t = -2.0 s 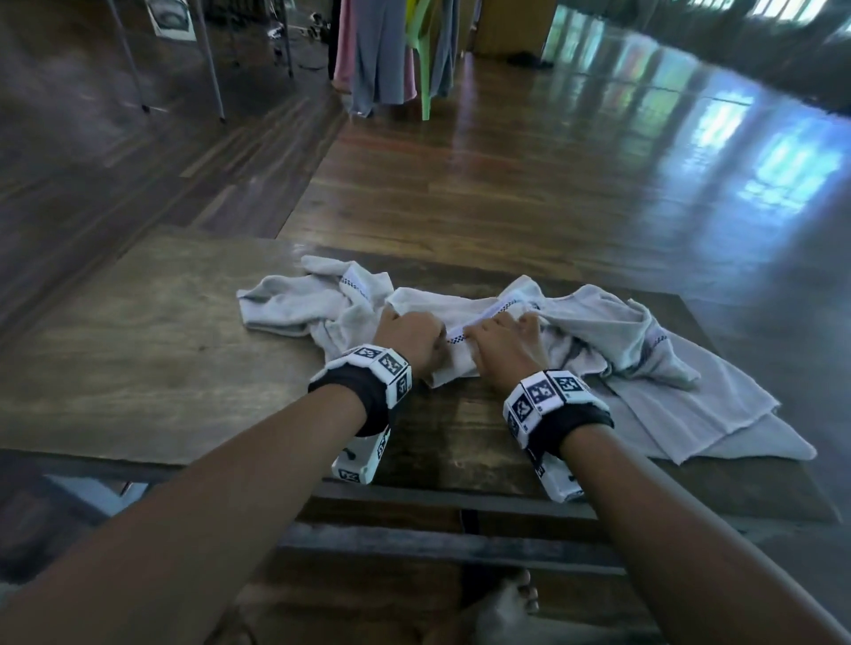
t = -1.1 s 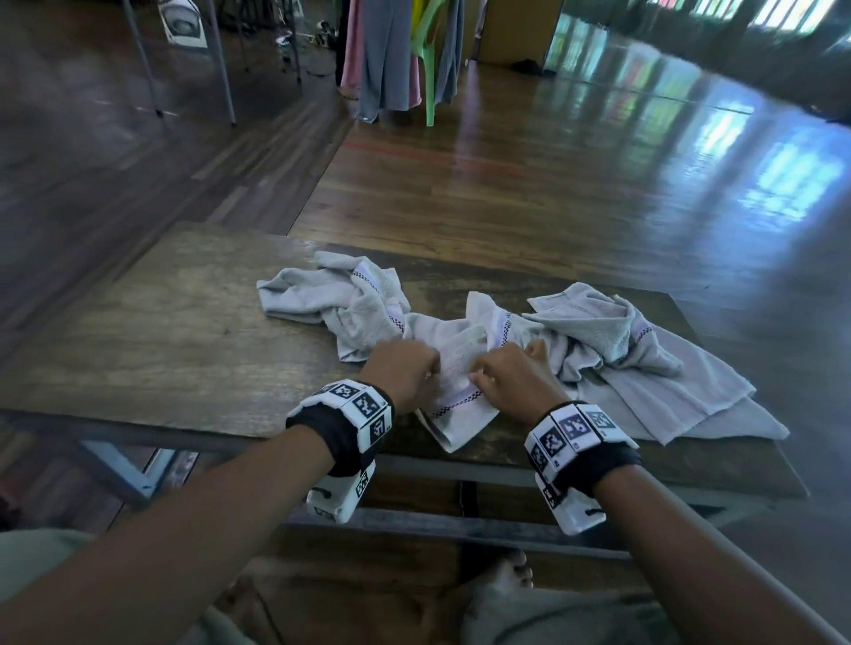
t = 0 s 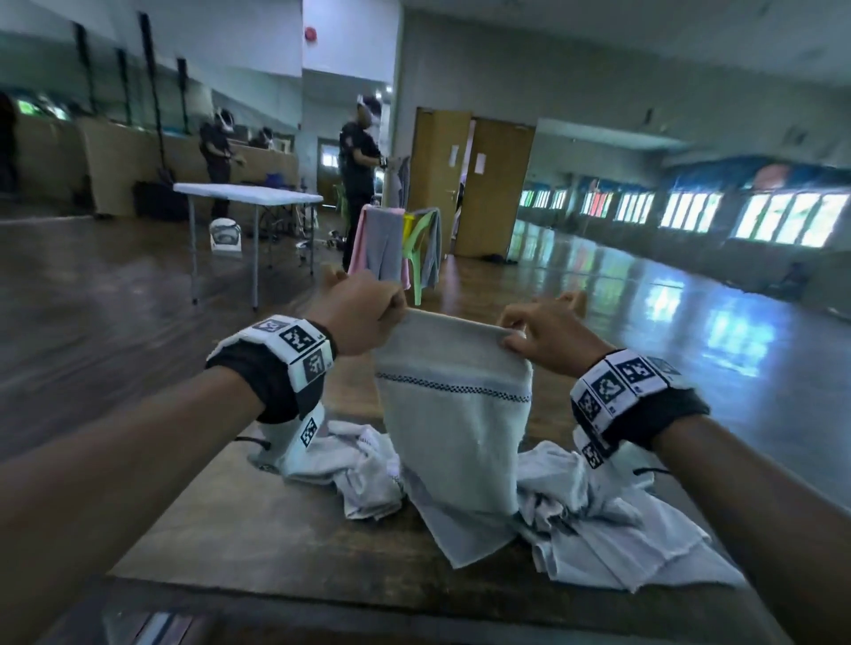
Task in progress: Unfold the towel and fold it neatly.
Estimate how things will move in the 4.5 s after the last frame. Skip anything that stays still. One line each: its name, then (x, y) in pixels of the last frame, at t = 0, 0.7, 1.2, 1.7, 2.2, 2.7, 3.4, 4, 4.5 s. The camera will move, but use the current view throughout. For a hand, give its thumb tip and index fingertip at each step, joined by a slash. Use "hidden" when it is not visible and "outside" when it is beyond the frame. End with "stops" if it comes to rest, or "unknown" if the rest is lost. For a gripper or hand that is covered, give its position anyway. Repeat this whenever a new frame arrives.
white towel with checkered stripe: (455, 432) (470, 370) (491, 259) (470, 380) (446, 298) (418, 450) (404, 581) (402, 581) (405, 570)
left hand: (401, 307)/(393, 316) (308, 133)/(309, 151) outside (329, 151)/(336, 156) (305, 74)/(304, 84) (299, 307)/(299, 306) (308, 522)/(304, 529) (336, 491)/(337, 490) (328, 486)/(328, 486)
right hand: (496, 331)/(495, 329) (642, 190)/(645, 194) outside (648, 177)/(648, 180) (662, 114)/(659, 109) (561, 336)/(562, 338) (499, 538)/(497, 540) (487, 516)/(486, 517) (496, 512)/(492, 513)

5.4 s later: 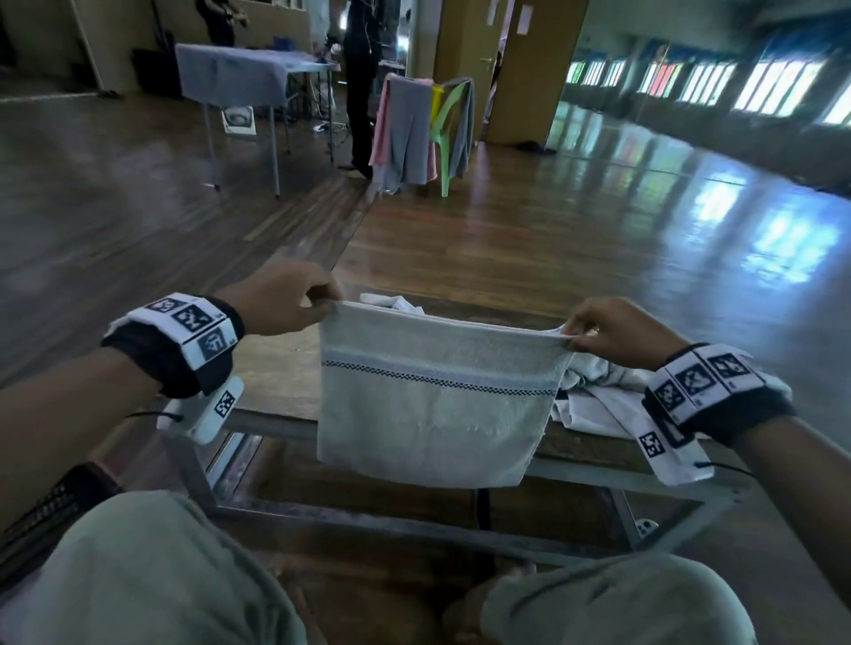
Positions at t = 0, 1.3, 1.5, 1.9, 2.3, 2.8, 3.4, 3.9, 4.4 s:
white towel with checkered stripe: (436, 395) (433, 415) (429, 409) (428, 414) (427, 412) (441, 284) (436, 388) (432, 392) (398, 396)
left hand: (326, 305)/(336, 304) (342, 378)/(343, 376) (346, 366)/(346, 366) (346, 373)/(346, 369) (347, 372)/(347, 368) (341, 278)/(348, 269) (348, 419)/(349, 414) (354, 404)/(345, 404) (350, 406)/(333, 416)
right hand: (568, 345)/(564, 344) (516, 382)/(511, 382) (507, 369)/(502, 369) (499, 377)/(492, 376) (501, 378)/(499, 376) (549, 304)/(547, 295) (524, 439)/(518, 429) (511, 402)/(505, 413) (372, 345)/(362, 342)

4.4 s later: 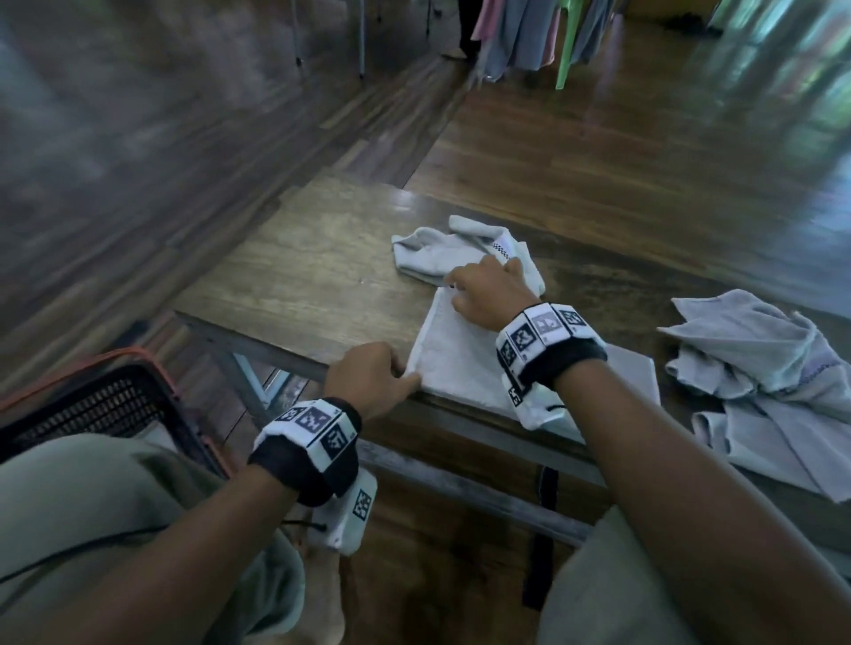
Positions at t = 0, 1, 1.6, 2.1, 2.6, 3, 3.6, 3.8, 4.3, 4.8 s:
white towel with checkered stripe: (485, 366) (556, 376) (547, 376) (552, 383) (560, 395) (596, 422) (579, 423) (579, 425) stops
left hand: (422, 371)/(399, 378) (513, 381)/(517, 357) (565, 462)/(573, 444) (578, 466)/(587, 452) (541, 372)/(554, 356) (574, 417)/(569, 416) (564, 356)/(560, 353) (560, 362)/(560, 358) stops
right hand: (460, 291)/(446, 282) (587, 305)/(587, 297) (615, 363)/(614, 363) (622, 366)/(618, 364) (618, 406)/(593, 405) (650, 401)/(615, 398) (634, 387)/(635, 381) (638, 385)/(638, 384) (637, 383)/(633, 380) (646, 388)/(655, 385)

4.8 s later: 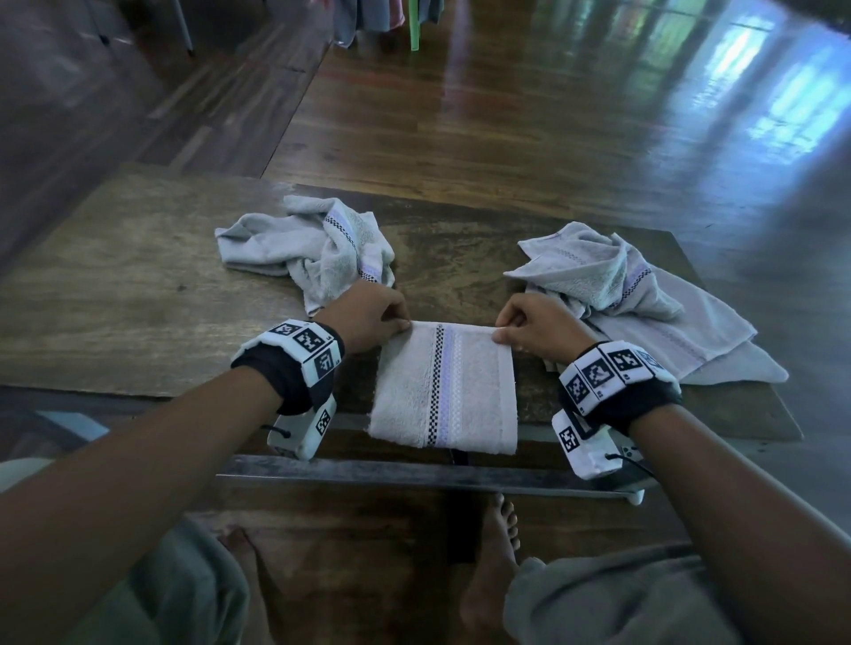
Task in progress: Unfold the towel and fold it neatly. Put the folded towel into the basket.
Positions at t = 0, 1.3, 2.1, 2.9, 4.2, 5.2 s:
white towel with checkered stripe: (445, 387) (451, 383) (450, 386) (360, 321) outside outside
left hand: (407, 322)/(405, 324) (431, 366)/(417, 324) (404, 360)/(382, 380) (272, 287)/(268, 260) outside outside
right hand: (493, 333)/(501, 329) (474, 363)/(495, 327) (497, 375)/(527, 383) (441, 299)/(431, 298) outside outside

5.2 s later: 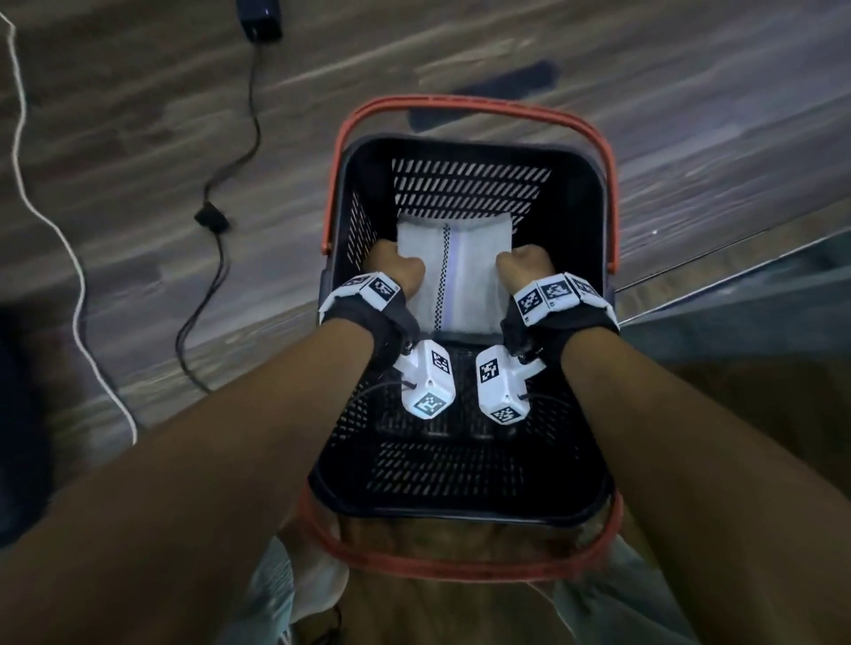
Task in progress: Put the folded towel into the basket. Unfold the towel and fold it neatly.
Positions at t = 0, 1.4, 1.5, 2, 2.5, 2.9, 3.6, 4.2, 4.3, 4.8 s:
left hand: (412, 267)/(415, 259) (447, 262)/(422, 275) (459, 218)/(426, 237) unknown
right hand: (504, 258)/(508, 270) (508, 296)/(529, 293) (573, 268)/(596, 270) unknown

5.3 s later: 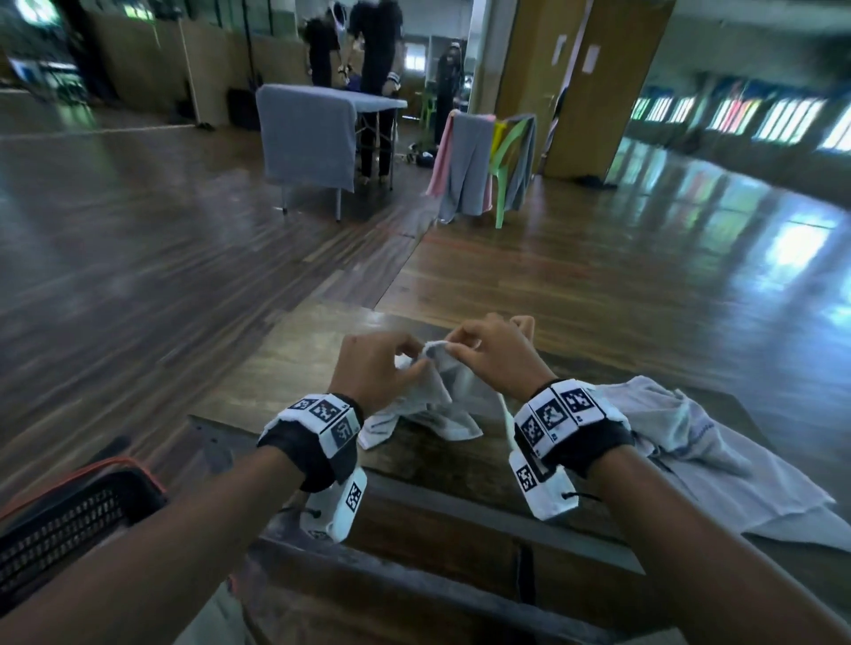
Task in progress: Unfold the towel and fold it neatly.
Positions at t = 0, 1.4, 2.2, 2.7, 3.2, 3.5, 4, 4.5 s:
white towel with checkered stripe: (439, 395) (524, 185) (503, 257) (475, 363) (458, 430) (464, 414) stops
left hand: (434, 359)/(423, 357) outside outside/(375, 1) (396, 199)/(396, 211) (364, 436)/(356, 439) (381, 412)/(378, 420) (375, 437)/(376, 434) (371, 439)/(378, 438)
right hand: (446, 338)/(445, 345) outside (718, 35)/(720, 41) (619, 235)/(616, 237) (551, 494)/(543, 494) (548, 446)/(543, 450) (563, 481)/(554, 478) (565, 443)/(558, 437)

